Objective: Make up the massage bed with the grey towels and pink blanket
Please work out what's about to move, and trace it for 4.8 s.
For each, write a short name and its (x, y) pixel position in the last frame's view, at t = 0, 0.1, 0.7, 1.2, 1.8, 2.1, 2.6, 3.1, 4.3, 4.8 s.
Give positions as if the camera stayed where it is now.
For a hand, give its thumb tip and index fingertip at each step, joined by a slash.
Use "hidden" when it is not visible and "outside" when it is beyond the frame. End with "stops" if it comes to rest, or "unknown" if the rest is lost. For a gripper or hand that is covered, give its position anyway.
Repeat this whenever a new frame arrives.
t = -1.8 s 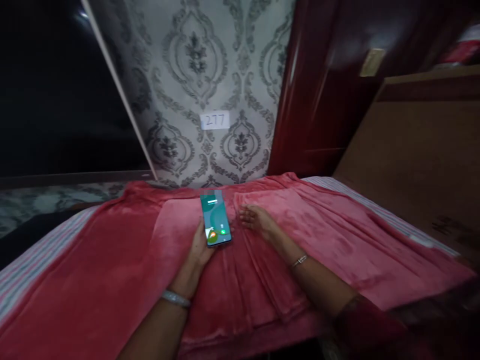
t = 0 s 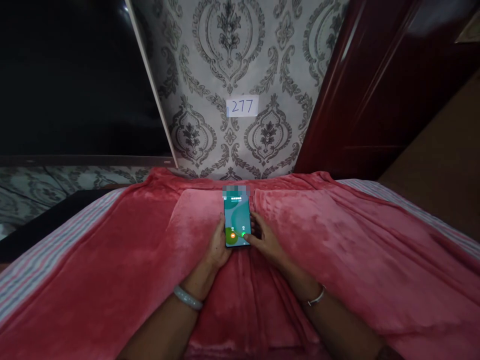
right hand: (243, 236)/(244, 213) (242, 236)/(243, 214) (247, 231)/(244, 215) (249, 228)/(247, 214) (249, 230)/(247, 214) (246, 235)/(244, 214) (248, 231)/(248, 211) (251, 226)/(246, 213) stops

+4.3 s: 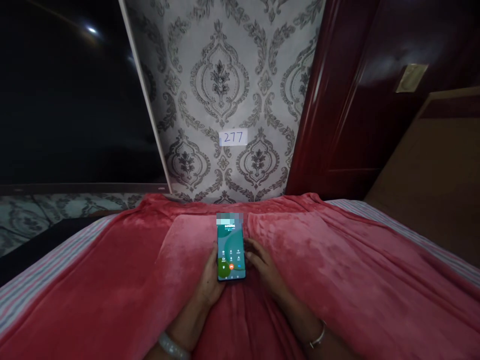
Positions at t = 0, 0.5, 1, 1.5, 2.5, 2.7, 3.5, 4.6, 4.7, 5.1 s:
right hand: (245, 254)/(240, 241) (245, 254)/(240, 241) (246, 254)/(240, 241) (245, 255)/(240, 241) (241, 261)/(238, 242) (239, 264)/(237, 242) (237, 266)/(239, 235) (235, 269)/(239, 235) (235, 269)/(239, 234) (234, 268)/(244, 229)

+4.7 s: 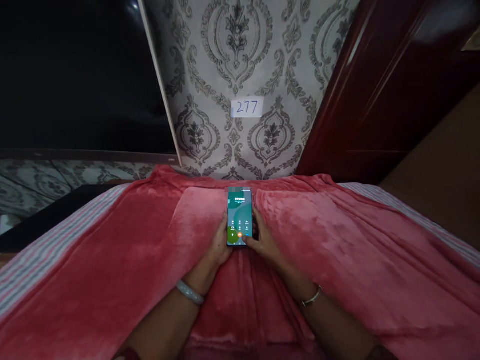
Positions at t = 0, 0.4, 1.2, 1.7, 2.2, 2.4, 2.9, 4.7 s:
smartphone: (240, 217) (239, 218) (240, 219) (241, 218) (240, 222) (236, 220) (98, 240) outside
left hand: (227, 213)/(246, 213) (227, 213)/(247, 214) (233, 213)/(245, 215) (241, 220)/(242, 218) (236, 219)/(238, 213) (229, 211)/(237, 208) (98, 229)/(121, 222) (16, 249)/(24, 254)
right hand: (242, 236)/(247, 206) (242, 235)/(252, 203) (244, 231)/(252, 203) (246, 229)/(251, 204) (251, 224)/(253, 207) (253, 222)/(252, 208) (253, 227)/(254, 213) (248, 229)/(252, 216)

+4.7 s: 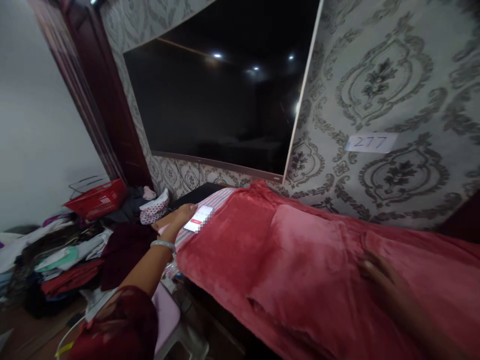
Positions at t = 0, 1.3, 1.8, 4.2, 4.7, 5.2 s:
smartphone: (198, 219) (234, 211) (234, 211) hidden hidden hidden
folded pink fleece blanket: (360, 295) (360, 295) (360, 295) (420, 301) (348, 285) (342, 280)
left hand: (202, 203)/(198, 208) (331, 219)/(325, 220) (335, 215)/(333, 218) outside (411, 237)/(397, 230) (403, 233)/(400, 225)
right hand: (362, 259)/(360, 249) (353, 322)/(347, 276) (365, 343)/(343, 291) unknown

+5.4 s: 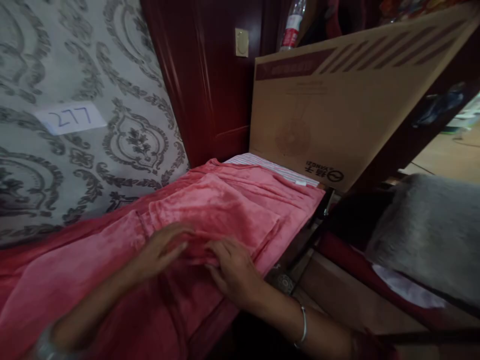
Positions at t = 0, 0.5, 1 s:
left hand: (186, 241)/(195, 233) (185, 225)/(180, 229) (181, 295)/(198, 283)
right hand: (209, 265)/(201, 254) (221, 281)/(214, 265) (259, 237)/(251, 227)

